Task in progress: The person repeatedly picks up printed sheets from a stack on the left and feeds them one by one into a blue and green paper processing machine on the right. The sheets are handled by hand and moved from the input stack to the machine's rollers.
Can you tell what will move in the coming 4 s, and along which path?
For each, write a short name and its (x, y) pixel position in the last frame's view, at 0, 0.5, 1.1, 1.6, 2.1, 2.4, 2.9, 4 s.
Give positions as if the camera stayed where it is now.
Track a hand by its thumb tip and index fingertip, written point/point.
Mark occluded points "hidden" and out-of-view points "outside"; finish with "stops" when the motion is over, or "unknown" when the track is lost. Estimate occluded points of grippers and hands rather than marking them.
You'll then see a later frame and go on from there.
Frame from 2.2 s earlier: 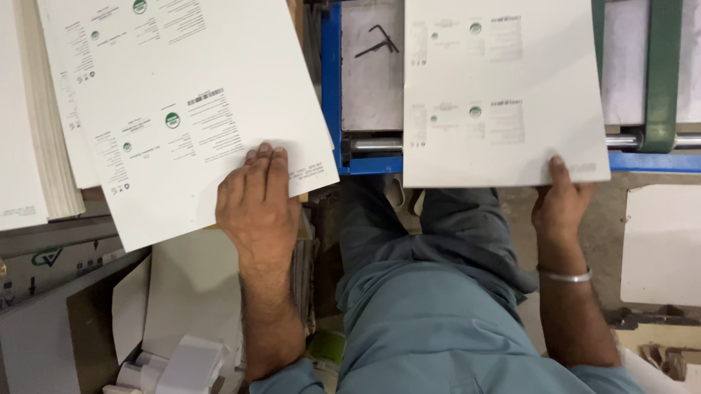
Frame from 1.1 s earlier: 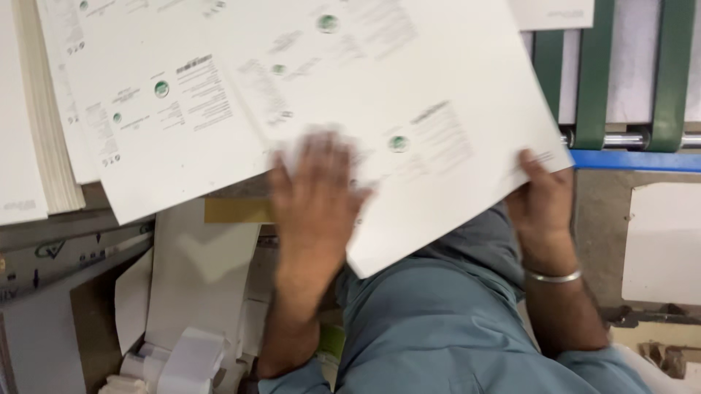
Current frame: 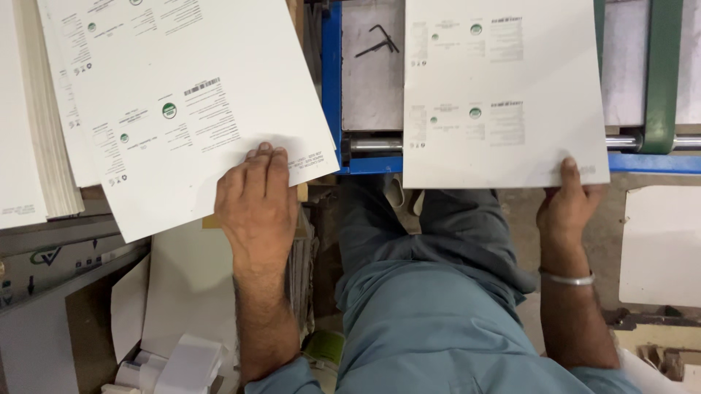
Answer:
white printed sheet: (502, 63) (492, 41) (492, 41) hidden hidden hidden hidden hidden
white printed sheet: (186, 77) (206, 91) (478, 67) (497, 94) (500, 72) (504, 51) (501, 36) hidden
white printed sheet: hidden hidden (192, 72) (196, 79) (195, 80) (197, 78) (294, 81) (494, 93)
white printed sheet: hidden hidden hidden hidden hidden hidden (125, 93) (192, 80)
left hand: (287, 171)/(279, 149) (290, 188)/(291, 160) (310, 171)/(287, 133) (286, 178)/(281, 150) (294, 179)/(286, 149) (296, 188)/(284, 153) (386, 194)/(385, 165) (301, 166)/(284, 143)
right hand: (568, 159)/(575, 146) (481, 175)/(465, 159) (568, 148)/(584, 130) (558, 224)/(571, 216) (559, 181)/(572, 172) (565, 146)/(553, 137) (463, 203)/(447, 169) (562, 223)/(569, 211)

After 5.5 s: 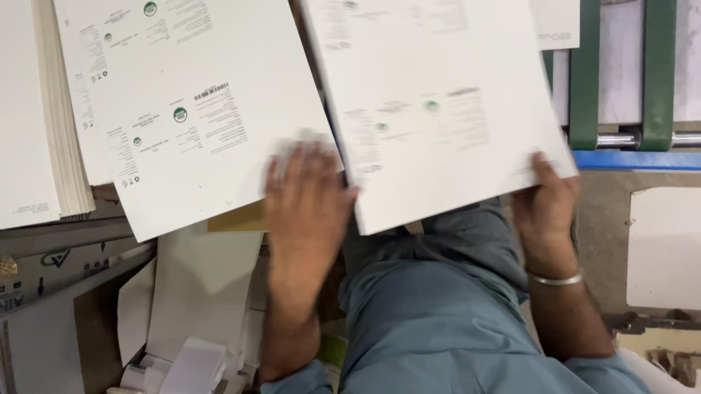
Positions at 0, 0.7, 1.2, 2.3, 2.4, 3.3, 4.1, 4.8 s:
white printed sheet: (433, 71) (504, 98) (503, 67) (555, 19) (555, 19) hidden hidden hidden
white printed sheet: (197, 79) (180, 81) (183, 88) (393, 71) (436, 75) (502, 73) (511, 33) outside
white printed sheet: hidden hidden hidden (198, 80) (198, 80) (199, 80) (194, 78) (192, 50)
left hand: (360, 188)/(331, 156) (302, 163)/(286, 152) (300, 175)/(279, 152) (418, 209)/(399, 166) (361, 182)/(330, 145) (299, 157)/(289, 137) (301, 168)/(293, 138) (303, 172)/(292, 136)
right hand: (535, 155)/(538, 134) (572, 226)/(581, 214) (571, 175)/(582, 160) (501, 165)/(504, 142) (541, 158)/(551, 134) (576, 185)/(592, 166) (581, 70)/(597, 59) (554, 1)/(540, 1)

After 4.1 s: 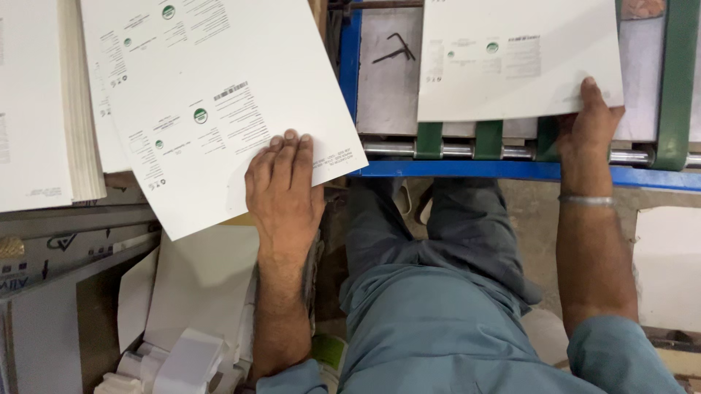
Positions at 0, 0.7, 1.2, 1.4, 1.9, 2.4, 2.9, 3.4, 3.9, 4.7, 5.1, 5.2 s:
white printed sheet: (519, 42) outside hidden hidden hidden hidden hidden hidden hidden hidden hidden hidden
white printed sheet: (214, 79) (214, 52) (226, 22) (251, 7) (534, 29) (504, 6) outside hidden hidden hidden hidden hidden
white printed sheet: hidden hidden hidden hidden outside (185, 25) (340, 33) (518, 57) (510, 52) (565, 5) stops
white printed sheet: hidden hidden hidden hidden hidden hidden (154, 63) (182, 62) (191, 37) (176, 28) (364, 40) (427, 49)
left hand: (311, 168)/(305, 139) (313, 172)/(304, 137) (298, 179)/(293, 151) (330, 166)/(326, 130) (304, 141)/(276, 108) (289, 166)/(278, 140) (438, 159)/(430, 112) (291, 120)/(261, 93) (295, 151)/(286, 126) (222, 143)/(212, 119) (417, 206)/(400, 158) (357, 180)/(324, 128)
right hand: (588, 79)/(603, 68) (561, 11)/(548, 10) outside (473, 91)/(441, 86) (598, 122)/(612, 115) (561, 64)/(562, 57) (467, 132)/(465, 104) (584, 176)/(605, 162) (560, 161)/(574, 151) (505, 165)/(492, 155) (469, 164)/(464, 149) (531, 149)/(531, 138)

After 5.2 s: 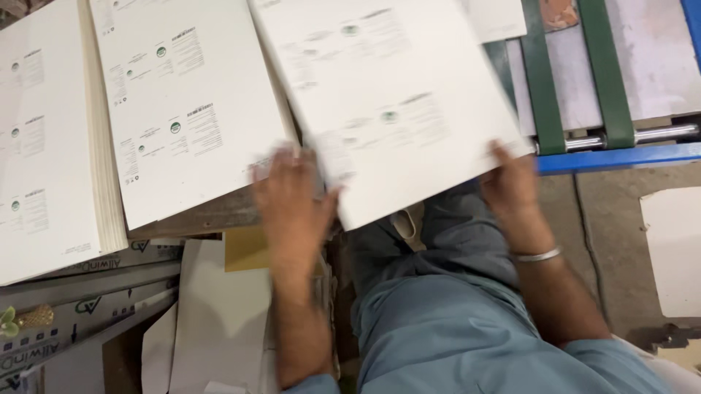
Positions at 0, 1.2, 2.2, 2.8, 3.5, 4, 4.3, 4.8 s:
white printed sheet: (383, 77) (443, 33) outside hidden hidden hidden hidden hidden
white printed sheet: (188, 88) (167, 105) (465, 51) (465, 84) (450, 19) (450, 19) (450, 19) hidden
white printed sheet: hidden hidden (237, 79) (197, 83) (208, 85) (207, 102) (385, 85) (439, 79)
white printed sheet: hidden hidden hidden hidden hidden (155, 115) (195, 107) (200, 101)
left hand: (343, 192)/(306, 154) (277, 199)/(262, 170) (289, 192)/(279, 170) (278, 190)/(267, 174) (281, 202)/(272, 175) (423, 215)/(404, 174) (308, 184)/(284, 155) (288, 184)/(281, 169)
right hand: (491, 140)/(490, 131) (495, 134)/(486, 130) (530, 127)/(531, 117) (545, 203)/(542, 197) (485, 174)/(474, 169) (422, 195)/(407, 170) (524, 136)/(530, 112) (550, 195)/(554, 181)

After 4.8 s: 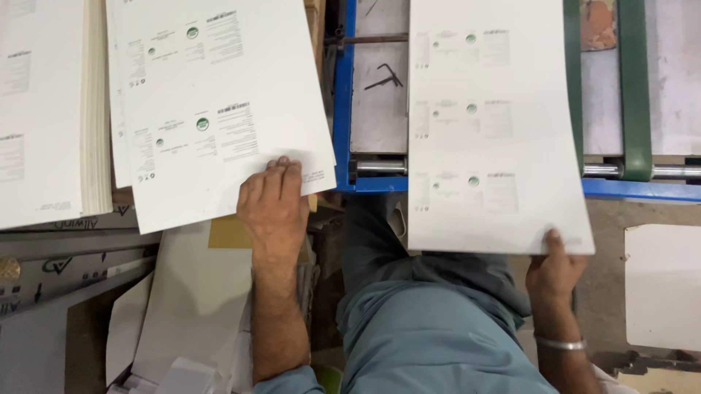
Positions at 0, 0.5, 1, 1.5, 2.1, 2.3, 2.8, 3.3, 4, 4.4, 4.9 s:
white printed sheet: (493, 109) (511, 86) (533, 56) (533, 56) hidden hidden hidden hidden hidden hidden hidden
white printed sheet: (219, 77) (223, 79) (218, 87) (412, 92) (492, 107) (491, 124) (488, 78) (485, 49) (482, 36) (482, 36) hidden
white printed sheet: hidden hidden hidden (216, 69) (218, 77) (219, 85) (220, 91) (216, 94) (307, 101) (463, 83) (489, 101)
white printed sheet: hidden hidden hidden hidden hidden hidden hidden hidden (171, 103) (238, 73) (222, 89)
left hand: (298, 179)/(294, 163) (298, 185)/(294, 169) (286, 188)/(284, 161) (365, 199)/(341, 168) (299, 177)/(291, 154) (294, 176)/(292, 158) (301, 182)/(294, 165) (296, 197)/(295, 167) (399, 213)/(396, 174) (325, 179)/(303, 147) (308, 173)/(298, 167)
right hand: (554, 230)/(561, 217) (545, 190)/(548, 178) (476, 204)/(461, 193) (521, 181)/(522, 162) (555, 232)/(558, 220) (549, 248)/(549, 238) (540, 183)/(535, 176) (537, 138)/(527, 133) (432, 207)/(418, 176) (555, 159)/(562, 142) (553, 212)/(557, 201)

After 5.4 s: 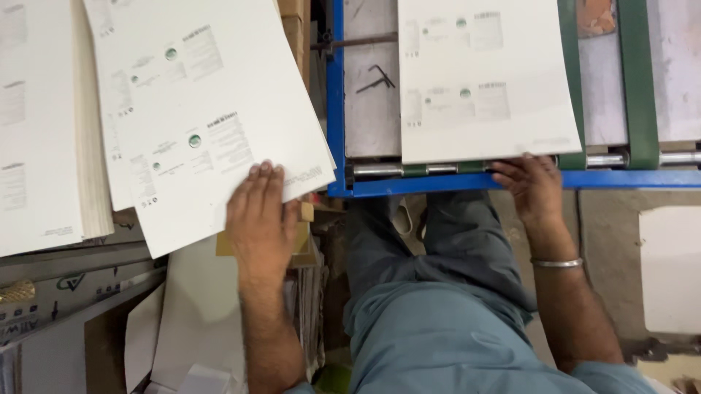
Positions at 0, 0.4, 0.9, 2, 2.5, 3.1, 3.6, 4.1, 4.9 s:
white printed sheet: (208, 96) (249, 107) (461, 75) (485, 70) (479, 55) hidden hidden hidden hidden
white printed sheet: hidden (145, 150) (214, 101) (212, 98) (304, 110) (492, 84) (489, 120) (487, 78) (476, 52)
white printed sheet: hidden hidden hidden hidden (150, 94) (184, 75) (198, 90) (205, 92) (307, 120)
left hand: (296, 198)/(278, 171) (350, 199)/(339, 177) (313, 192)/(293, 164) (294, 187)/(284, 165) (403, 213)/(400, 183) (273, 170)/(242, 133) (261, 172)/(259, 166) (273, 175)/(266, 163) (421, 219)/(410, 184)
right hand: (529, 153)/(519, 147) (444, 200)/(426, 180) (544, 147)/(563, 125) (534, 165)/(525, 157) (447, 219)/(421, 192) (588, 180)/(593, 166) (571, 237)/(572, 225) (561, 176)/(560, 166) (433, 203)/(419, 181)

